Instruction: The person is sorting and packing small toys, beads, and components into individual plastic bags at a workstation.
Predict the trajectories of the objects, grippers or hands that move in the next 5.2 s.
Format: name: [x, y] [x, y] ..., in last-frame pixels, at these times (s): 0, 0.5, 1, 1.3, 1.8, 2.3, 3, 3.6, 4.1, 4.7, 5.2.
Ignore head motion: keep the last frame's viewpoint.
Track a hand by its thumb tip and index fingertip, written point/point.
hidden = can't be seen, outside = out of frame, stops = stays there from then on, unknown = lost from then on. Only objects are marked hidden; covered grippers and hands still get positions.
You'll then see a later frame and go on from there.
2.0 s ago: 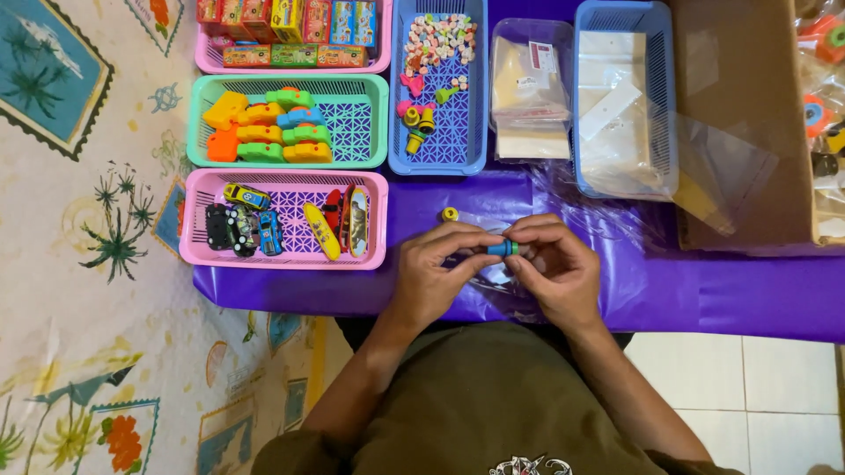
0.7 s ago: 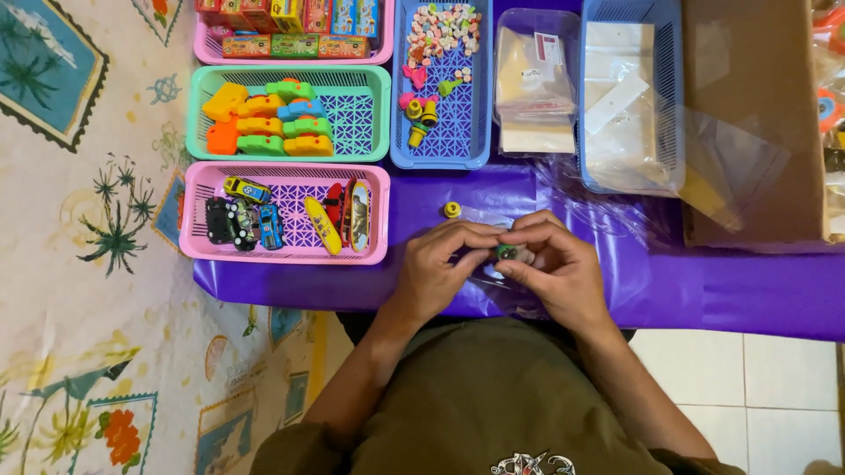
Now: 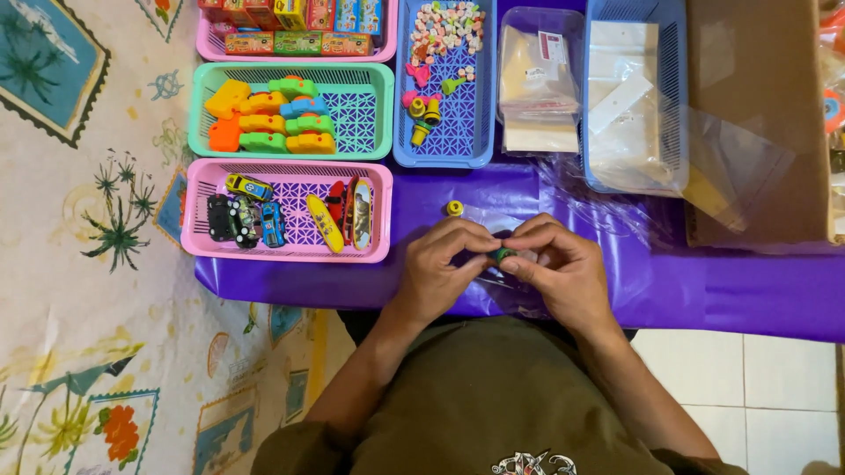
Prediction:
blue toy stamp: [495, 255] [499, 254] [502, 260] [497, 235] [500, 239] [504, 239] [514, 234] [505, 236] stops
green stamp cap: [503, 255] [505, 255] [509, 262] [512, 233] [515, 239] stops
left hand: [499, 253]/[497, 247] [499, 252]/[498, 247] [508, 263]/[500, 258] [502, 245]/[501, 256] [505, 241]/[505, 225] [509, 245]/[504, 225] [514, 241]/[516, 232] [507, 240]/[506, 223] stops
right hand: [499, 262]/[507, 242] [513, 249]/[507, 238] [512, 254]/[511, 245] [510, 247]/[517, 216] [512, 252]/[521, 226] [514, 252]/[519, 227] [527, 244]/[529, 223] stops

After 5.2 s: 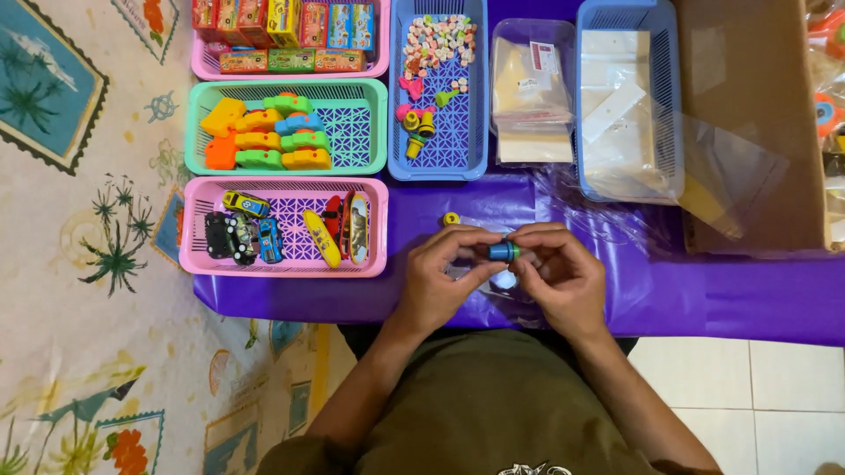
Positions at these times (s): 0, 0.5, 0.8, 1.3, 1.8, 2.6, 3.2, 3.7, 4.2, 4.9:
blue toy stamp: [498, 252] [499, 253] [499, 254] [500, 259] [497, 264] [496, 262] [504, 272] [514, 276] [510, 266] [508, 266]
green stamp cap: [514, 251] [516, 252] [515, 250] [517, 257] [514, 264] [515, 263] hidden hidden [511, 264] [516, 268]
left hand: [504, 259]/[500, 236] [506, 264]/[499, 236] [504, 259]/[501, 241] [509, 266]/[504, 243] [509, 273]/[504, 247] [510, 274]/[507, 245] [518, 277]/[515, 251] [522, 279]/[519, 256] [514, 271]/[507, 252] [506, 260]/[505, 253]
right hand: [518, 260]/[522, 240] [518, 260]/[523, 239] [521, 258]/[523, 239] [512, 269]/[519, 242] [515, 273]/[506, 249] [513, 272]/[511, 243] [516, 263]/[497, 246] [525, 264]/[501, 257] [523, 272]/[516, 247] [510, 280]/[516, 248]

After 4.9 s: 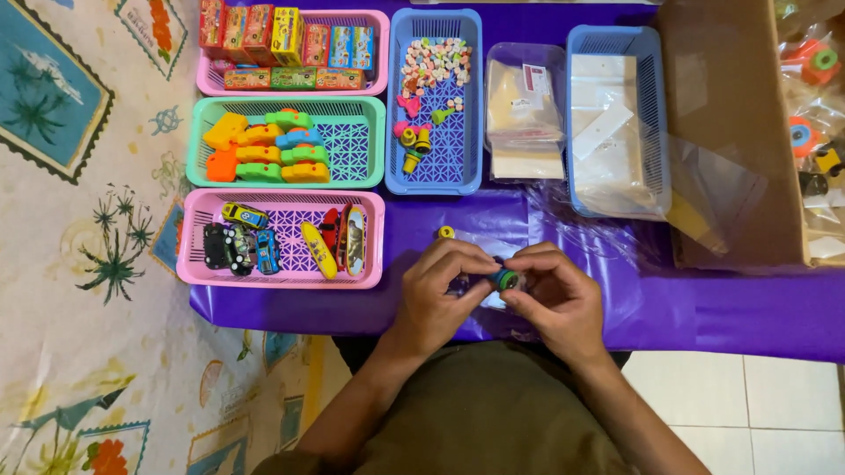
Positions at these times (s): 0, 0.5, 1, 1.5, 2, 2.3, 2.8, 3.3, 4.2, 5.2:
left hand: [499, 272]/[497, 265] [501, 275]/[499, 257] [504, 279]/[499, 255] [502, 277]/[504, 260] [502, 277]/[496, 257] [502, 275]/[495, 261] [505, 279]/[498, 265] [502, 276]/[498, 263] [504, 287]/[499, 270] [506, 288]/[509, 267]
right hand: [503, 292]/[508, 261] [511, 285]/[516, 260] [511, 281]/[516, 256] [514, 282]/[516, 259] [509, 283]/[511, 256] [506, 284]/[508, 258] [506, 285]/[509, 263] [508, 283]/[513, 256] [495, 294]/[498, 285] [510, 297]/[515, 275]

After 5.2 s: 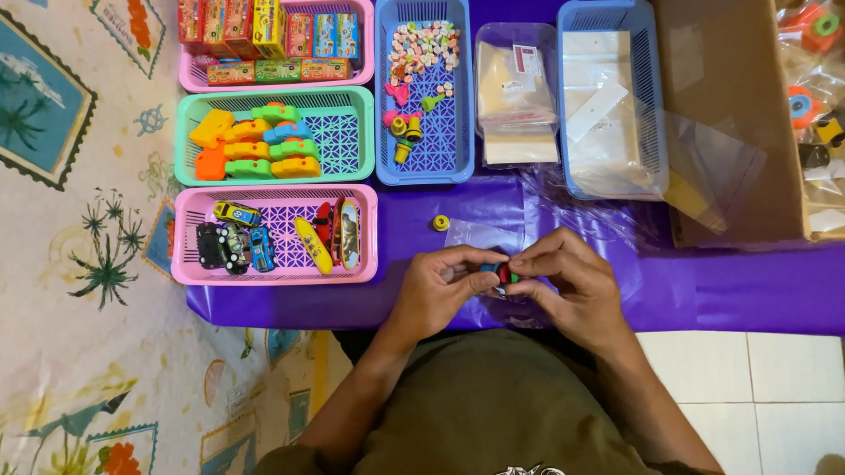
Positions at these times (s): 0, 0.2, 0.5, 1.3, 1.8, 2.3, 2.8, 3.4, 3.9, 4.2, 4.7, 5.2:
right hand: [505, 285]/[509, 263] [510, 280]/[518, 257] [514, 277]/[525, 253] [521, 276]/[523, 249] [524, 275]/[524, 248] [521, 274]/[523, 247] [527, 281]/[528, 253] [526, 278]/[527, 253] [523, 277]/[523, 251] [519, 277]/[522, 251] [517, 282]/[524, 252] [511, 283]/[518, 254]

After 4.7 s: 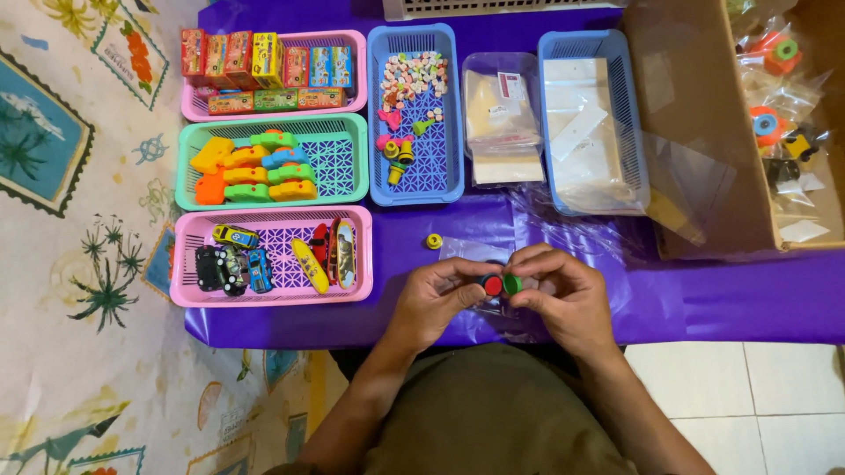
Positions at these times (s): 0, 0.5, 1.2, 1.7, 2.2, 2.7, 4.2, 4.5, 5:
blue toy stamp: [491, 285] [491, 285] [482, 286] [486, 288] [486, 285] [513, 271] [520, 275] [514, 282] [507, 286]
green stamp cap: [512, 284] [508, 286] [495, 286] [501, 289] [500, 285] [520, 270] [527, 274] [520, 282] [511, 286]
yellow toy stamp: [433, 241] [433, 241] [433, 241] [433, 241] [433, 241] hidden [479, 269] [474, 267] [468, 264]
left hand: [490, 289]/[496, 264] [495, 294]/[496, 268] [494, 295]/[489, 269] [500, 298]/[494, 274] [498, 293]/[493, 270] [477, 267]/[480, 241] [468, 260]/[491, 251] [463, 256]/[491, 252] [457, 252]/[488, 254]
right hand: [509, 297]/[514, 268] [503, 298]/[508, 270] [496, 298]/[496, 276] [501, 298]/[504, 277] [496, 295]/[501, 272] [512, 283]/[518, 254] [530, 279]/[520, 258] [524, 287]/[518, 266] [515, 292]/[510, 272]

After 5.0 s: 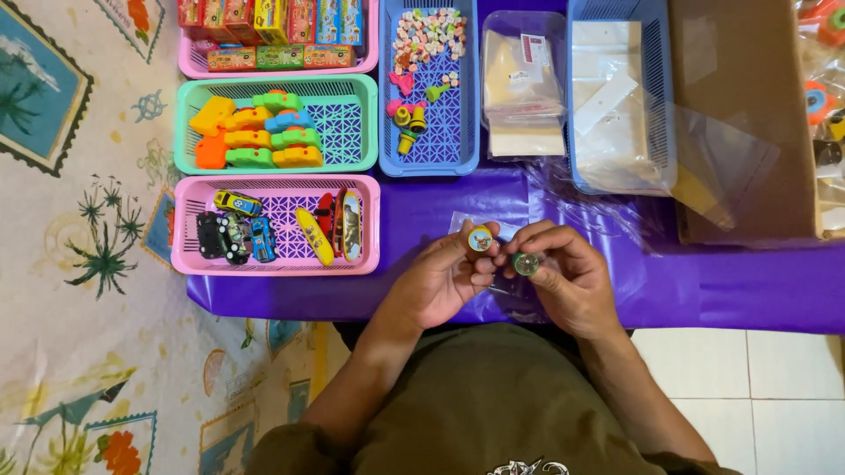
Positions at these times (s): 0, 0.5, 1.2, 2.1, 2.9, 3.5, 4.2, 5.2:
blue toy stamp: [522, 264] [525, 258] [521, 244] [525, 254] [523, 260] [521, 260] [515, 259] [513, 243]
green stamp cap: [526, 264] [528, 254] [508, 241] [509, 250] [509, 256] [506, 256] [499, 256] [509, 247]
yellow toy stamp: [479, 239] [489, 237] [457, 236] hidden hidden hidden [455, 231] [454, 239]
left hand: [469, 226]/[501, 229] [473, 229]/[492, 225] [469, 240]/[461, 225] [510, 269]/[506, 230] [515, 275]/[508, 236] [511, 266]/[507, 238] [510, 269]/[507, 237] [474, 253]/[471, 220]
right hand: [529, 270]/[525, 249] [535, 264]/[525, 241] [515, 253]/[524, 232] [518, 260]/[527, 240] [516, 265]/[528, 248] [515, 263]/[527, 249] [515, 270]/[529, 248] [510, 243]/[516, 230]

